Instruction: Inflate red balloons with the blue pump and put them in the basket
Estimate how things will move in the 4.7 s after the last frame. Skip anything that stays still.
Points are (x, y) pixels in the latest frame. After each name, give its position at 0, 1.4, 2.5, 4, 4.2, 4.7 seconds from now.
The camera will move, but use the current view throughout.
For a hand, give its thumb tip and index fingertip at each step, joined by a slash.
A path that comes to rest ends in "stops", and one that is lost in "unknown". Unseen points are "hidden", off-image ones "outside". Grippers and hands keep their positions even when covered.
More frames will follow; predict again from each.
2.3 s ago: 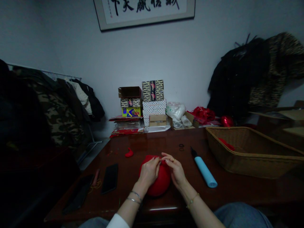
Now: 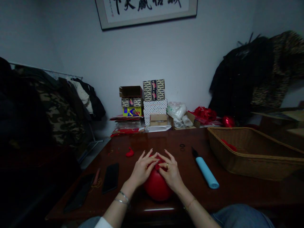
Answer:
inflated red balloon: (158, 181) (159, 183) (160, 182) (158, 182) (158, 183) (164, 182)
left hand: (155, 164)/(160, 162) (155, 170)/(159, 168) (154, 173)/(155, 178) (163, 174)/(162, 160) (160, 167)/(161, 165) (161, 171)/(169, 164)

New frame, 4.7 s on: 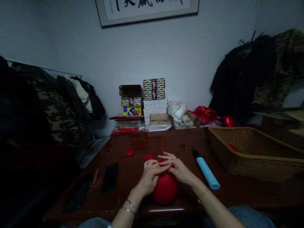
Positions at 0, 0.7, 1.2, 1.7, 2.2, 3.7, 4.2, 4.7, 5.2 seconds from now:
left hand: (161, 172)/(170, 165) (158, 165)/(160, 162) (157, 163)/(157, 164) (155, 168)/(157, 164) (156, 171)/(159, 168) (154, 171)/(157, 168) (154, 169)/(156, 167) (153, 172)/(156, 168) (153, 174)/(157, 167)
right hand: (164, 167)/(159, 164) (163, 164)/(159, 159) (160, 166)/(162, 159) (160, 168)/(158, 170) stops

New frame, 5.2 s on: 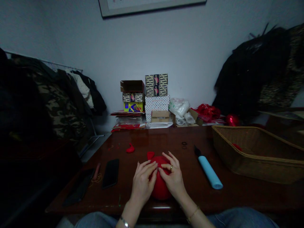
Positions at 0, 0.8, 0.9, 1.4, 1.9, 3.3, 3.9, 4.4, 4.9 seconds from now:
left hand: (154, 171)/(159, 165) (152, 172)/(155, 169) (151, 170)/(154, 168) (151, 174)/(156, 169) (151, 173)/(156, 174) (156, 171)/(157, 160) (155, 168)/(159, 163) (156, 168)/(160, 162) (150, 165)/(152, 160)
right hand: (161, 167)/(160, 169) (160, 172)/(157, 175) (160, 173)/(157, 174) (159, 172)/(157, 172) (158, 175)/(155, 176) (158, 170)/(153, 169) (158, 169)/(157, 169) (156, 170)/(155, 167) (157, 170)/(157, 166)

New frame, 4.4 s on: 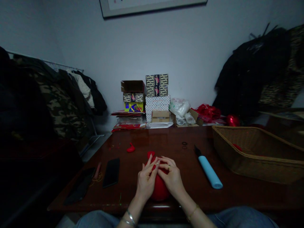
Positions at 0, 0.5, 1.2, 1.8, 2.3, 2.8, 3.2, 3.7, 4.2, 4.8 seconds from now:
inflated red balloon: (160, 181) (159, 182) (159, 181) (169, 157) (182, 150) (199, 144) (215, 137) (237, 133) (243, 136) (248, 141)
left hand: (157, 168)/(160, 161) (151, 164)/(153, 159) (152, 162)/(155, 157) (164, 159)/(170, 150) (179, 153)/(187, 147) (200, 147)/(208, 141) (219, 140)/(227, 134) (241, 134)/(245, 128) (255, 134)/(247, 124) (218, 135)/(214, 127)
right hand: (157, 169)/(156, 167) (158, 169)/(158, 165) (159, 171)/(160, 161) (170, 168)/(175, 147) (185, 160)/(192, 143) (205, 155)/(215, 138) (224, 146)/(238, 130) (245, 141)/(262, 124) (255, 141)/(275, 124) (239, 143)/(255, 129)

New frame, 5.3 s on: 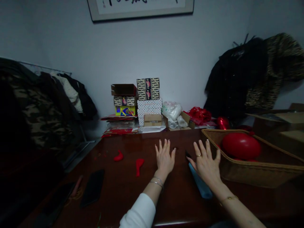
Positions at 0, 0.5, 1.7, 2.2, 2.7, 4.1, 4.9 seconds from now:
small red balloon: (119, 157) (119, 157) (129, 150) (140, 160) (138, 163) (140, 162) (139, 160)
blue balloon pump: (199, 180) (199, 180) (192, 167) (168, 171) (165, 177) (163, 175) (158, 177)
left hand: (174, 151)/(170, 141) (139, 156)/(136, 150) (129, 148)/(129, 149) (139, 158)/(141, 157) (135, 160)/(139, 158) (144, 159)/(143, 158) (143, 156)/(148, 158)
right hand: (190, 156)/(195, 143) (178, 164)/(180, 152) (192, 174)/(195, 165) (176, 179)/(171, 163) (174, 188)/(166, 169) (170, 186)/(164, 167) (165, 190)/(161, 170)

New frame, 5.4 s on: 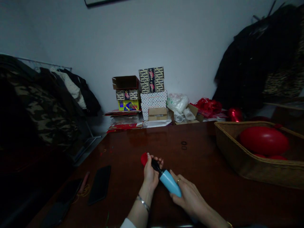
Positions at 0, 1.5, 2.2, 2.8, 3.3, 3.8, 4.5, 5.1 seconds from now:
small red balloon: (144, 159) (142, 159) (135, 152) (147, 147) (137, 143) (146, 146) (149, 152) (139, 142)
blue balloon pump: (167, 179) (164, 178) (169, 180) (171, 175) (171, 178) (172, 175) (172, 174) (172, 177)
left hand: (150, 154)/(153, 157) (146, 151)/(151, 157) (141, 146)/(143, 149) (155, 150)/(157, 155) (145, 145)/(146, 149) (153, 149)/(157, 153) (153, 150)/(157, 153) (146, 146)/(148, 149)
right hand: (174, 194)/(171, 171) (174, 193)/(171, 173) (181, 197)/(174, 177) (181, 189)/(174, 171) (186, 195)/(176, 175) (184, 189)/(177, 171) (181, 186)/(178, 169) (184, 194)/(179, 174)

